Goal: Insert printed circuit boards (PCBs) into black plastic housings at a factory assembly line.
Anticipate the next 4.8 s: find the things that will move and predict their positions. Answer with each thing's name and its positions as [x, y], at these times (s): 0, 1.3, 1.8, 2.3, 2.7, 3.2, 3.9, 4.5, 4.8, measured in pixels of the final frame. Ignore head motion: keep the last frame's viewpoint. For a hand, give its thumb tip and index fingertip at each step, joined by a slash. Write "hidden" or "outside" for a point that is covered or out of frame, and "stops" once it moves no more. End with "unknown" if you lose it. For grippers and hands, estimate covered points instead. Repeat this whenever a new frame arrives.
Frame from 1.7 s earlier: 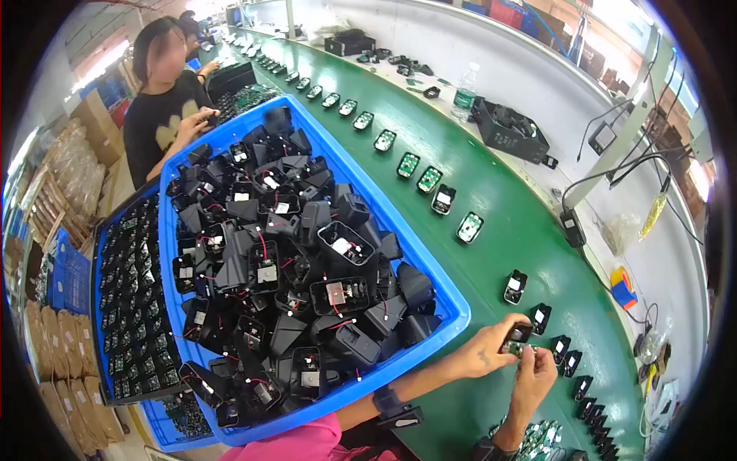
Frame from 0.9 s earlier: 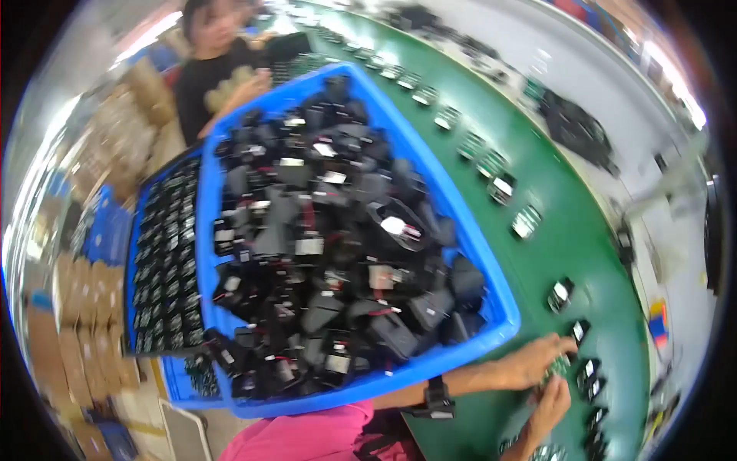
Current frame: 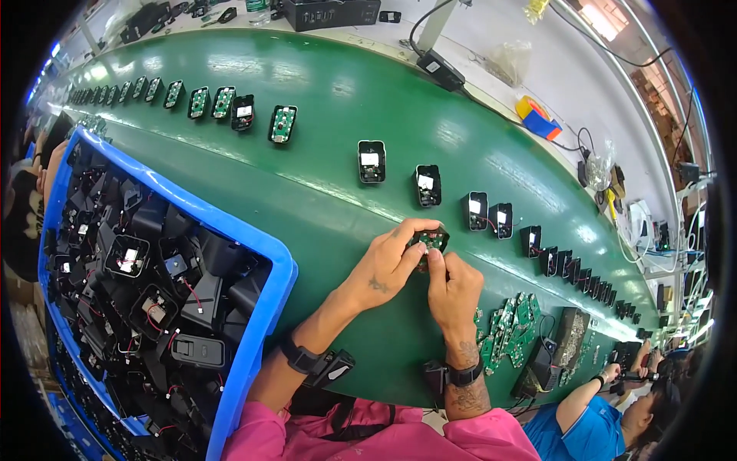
black plastic housing: [430, 243] [437, 260] [395, 251] [293, 138] [276, 137] stops
black plastic housing: [371, 161] [371, 161] [371, 161] [371, 161] [349, 157] [375, 176] [443, 222] [438, 216] [444, 261]
green circuit board: [430, 242] [437, 260] [395, 249] [293, 137] [276, 137] stops
green circuit board: hidden hidden hidden hidden hidden hidden hidden [501, 307] [493, 287]
left hand: [418, 248]/[430, 221] [441, 255]/[459, 234] [428, 234]/[431, 211] [424, 237]/[424, 236] [416, 230]/[413, 235] [353, 189]/[355, 184] [464, 232]/[452, 210] [456, 232]/[446, 208] [454, 288]/[459, 248]
right hand: [437, 253]/[443, 270] [464, 245]/[461, 230] [424, 272]/[434, 215] [330, 158]/[343, 117] [359, 166]/[359, 113] [393, 201]/[392, 146] [489, 325]/[503, 301] [498, 322]/[512, 305] [489, 306]/[488, 284]

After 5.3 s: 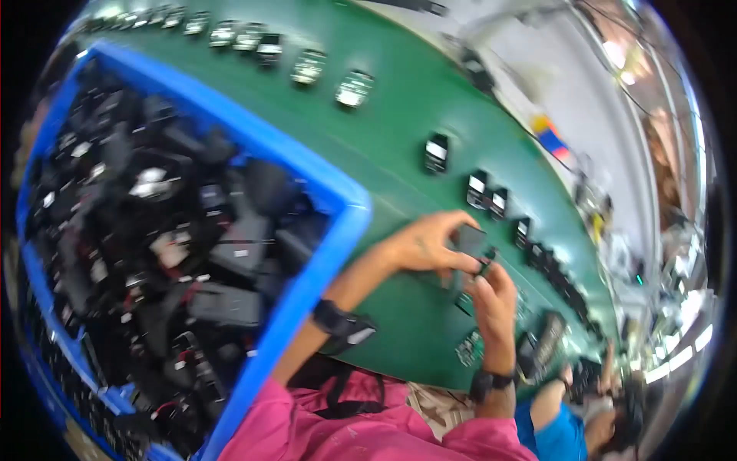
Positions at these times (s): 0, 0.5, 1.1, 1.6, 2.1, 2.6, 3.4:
black plastic housing: [470, 242] [488, 224] [492, 216] [483, 201] [469, 200] [476, 214] [483, 216]
green circuit board: [485, 263] [490, 236] [494, 225] [481, 211] [466, 210] [471, 224] hidden
left hand: [475, 268]/[479, 232] [488, 249]/[494, 215] [497, 235]/[506, 202] [486, 229]/[494, 195] [467, 219]/[472, 186] [467, 229]/[479, 196] [471, 236]/[484, 205]
right hand: [478, 280]/[477, 262] [489, 248]/[499, 232] [495, 222]/[493, 215] [491, 212]/[481, 219] [482, 218]/[474, 219] [477, 235]/[476, 242] [479, 233]/[475, 236]

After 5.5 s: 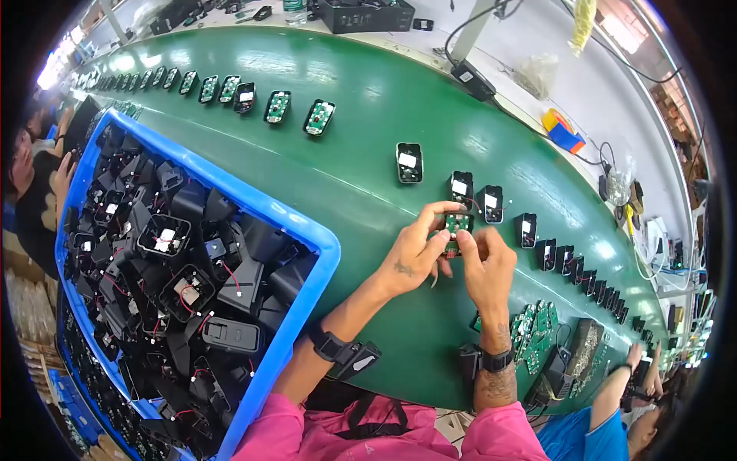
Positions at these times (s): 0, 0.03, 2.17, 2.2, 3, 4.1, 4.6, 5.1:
black plastic housing: [457, 232] [458, 231] [430, 216] [434, 217] [412, 215] [348, 131] [335, 126] [335, 126]
black plastic housing: [409, 163] [409, 163] [409, 163] [409, 163] [409, 163] [409, 163] [375, 157] [418, 202]
green circuit board: [457, 228] [458, 228] [430, 208] [434, 209] [412, 215] [347, 129] [335, 126] [335, 126]
left hand: [446, 236]/[454, 209] [445, 236]/[452, 209] [428, 209]/[437, 182] [431, 211]/[441, 186] [402, 190]/[420, 211] [431, 227]/[430, 234] [386, 193]/[396, 193] [407, 184]/[415, 169]
right hand: [462, 236]/[467, 241] [462, 235]/[466, 235] [438, 225]/[446, 187] [441, 221]/[447, 190] [416, 234]/[418, 186] [354, 155]/[371, 119] [393, 176]/[390, 132] [425, 226]/[429, 173]

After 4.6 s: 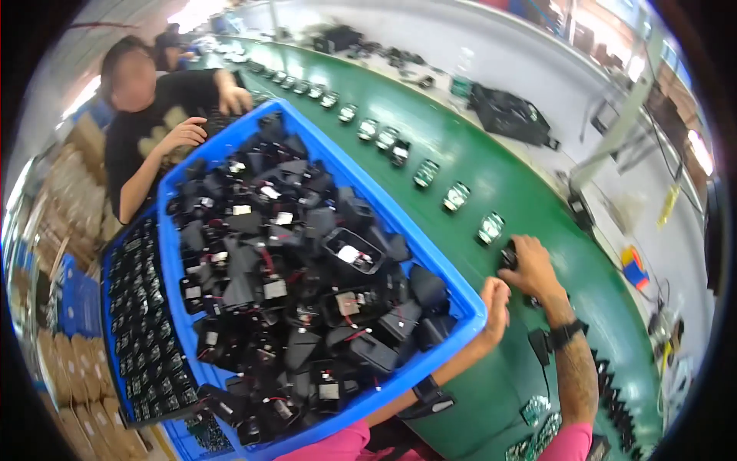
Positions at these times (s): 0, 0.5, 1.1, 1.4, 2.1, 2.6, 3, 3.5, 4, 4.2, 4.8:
black plastic housing: [509, 258] [546, 304] [549, 337] [547, 331] [532, 327] [529, 323] [535, 324] [540, 323] [543, 330] [546, 341] [531, 325]
green circuit board: hidden hidden hidden hidden hidden [538, 404] [557, 346] [551, 341] [547, 341] [543, 346] [549, 326]
left hand: [502, 287]/[506, 289] [521, 286]/[526, 275] [530, 307]/[533, 299] [525, 300]/[528, 297] [532, 309]/[528, 308] [539, 318]/[533, 312] [544, 333]/[540, 315] [541, 332]/[542, 313] [537, 347]/[544, 317] [530, 365]/[549, 316] [539, 334]/[536, 297]
right hand: [506, 275]/[514, 239] [525, 320]/[541, 283] [538, 327]/[540, 328] [549, 378]/[565, 358] [525, 431]/[557, 419] [549, 408]/[549, 412] [571, 351]/[563, 351] [565, 345]/[557, 345] [561, 344]/[553, 345] [560, 346]/[551, 352] [560, 332]/[556, 336]

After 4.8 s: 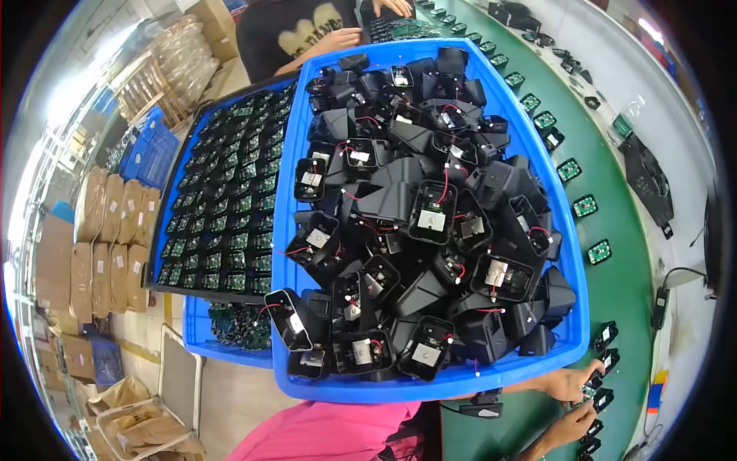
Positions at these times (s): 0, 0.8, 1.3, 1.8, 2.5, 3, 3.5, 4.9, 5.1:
black plastic housing: [593, 381] [590, 389] [580, 377] [585, 400] [595, 376] [591, 383] [590, 385] [584, 373] [587, 390]
left hand: [581, 394]/[598, 359] [574, 393]/[592, 374] [570, 387]/[586, 374] [571, 410]/[589, 396] [579, 388]/[605, 365] [576, 389]/[602, 375] [573, 391]/[598, 373] [568, 394]/[600, 367] [574, 407]/[600, 377]
right hand: [593, 403]/[586, 405] [580, 391]/[585, 382] [580, 390]/[584, 381] [583, 407]/[586, 398] [592, 391]/[589, 389] [584, 400]/[582, 402] [581, 401]/[581, 403] [593, 389]/[583, 395] [588, 398]/[580, 400]

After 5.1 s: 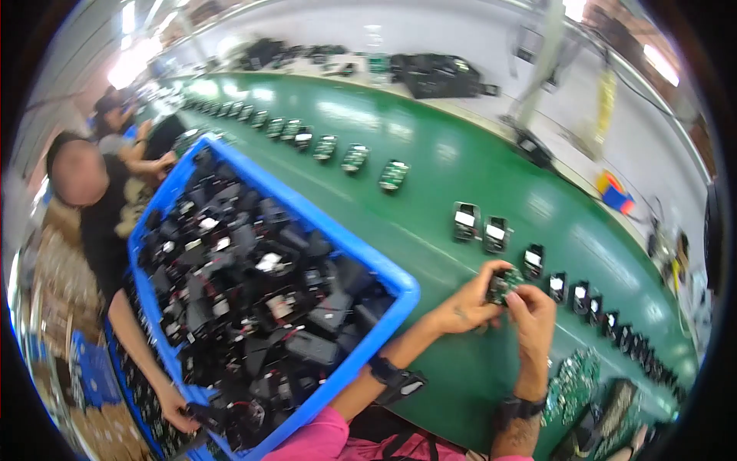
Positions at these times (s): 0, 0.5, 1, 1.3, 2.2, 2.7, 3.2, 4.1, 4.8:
black plastic housing: [501, 286] [487, 282] [480, 277] [483, 278] [487, 271] [485, 267] [483, 280] [413, 186] [407, 187]
black plastic housing: [465, 221] [465, 221] [465, 221] [465, 221] [465, 221] [465, 221] [465, 221] [465, 221] [461, 199]
green circuit board: [508, 285] [502, 281] [487, 279] [488, 282] [489, 271] [485, 266] [483, 276] [412, 185] [407, 186]
left hand: [502, 309]/[503, 264] [492, 301]/[498, 263] [487, 277]/[489, 244] [487, 276]/[488, 247] [476, 285]/[488, 247] [481, 275]/[486, 255] [475, 285]/[479, 262] [470, 269]/[477, 271] [456, 253]/[477, 263]
right hand: [509, 290]/[505, 297] [514, 285]/[511, 290] [501, 277]/[500, 288] [499, 281]/[500, 295] [499, 278]/[499, 288] [494, 274]/[498, 263] [490, 278]/[489, 261] [411, 206]/[429, 174] [463, 220]/[466, 172]

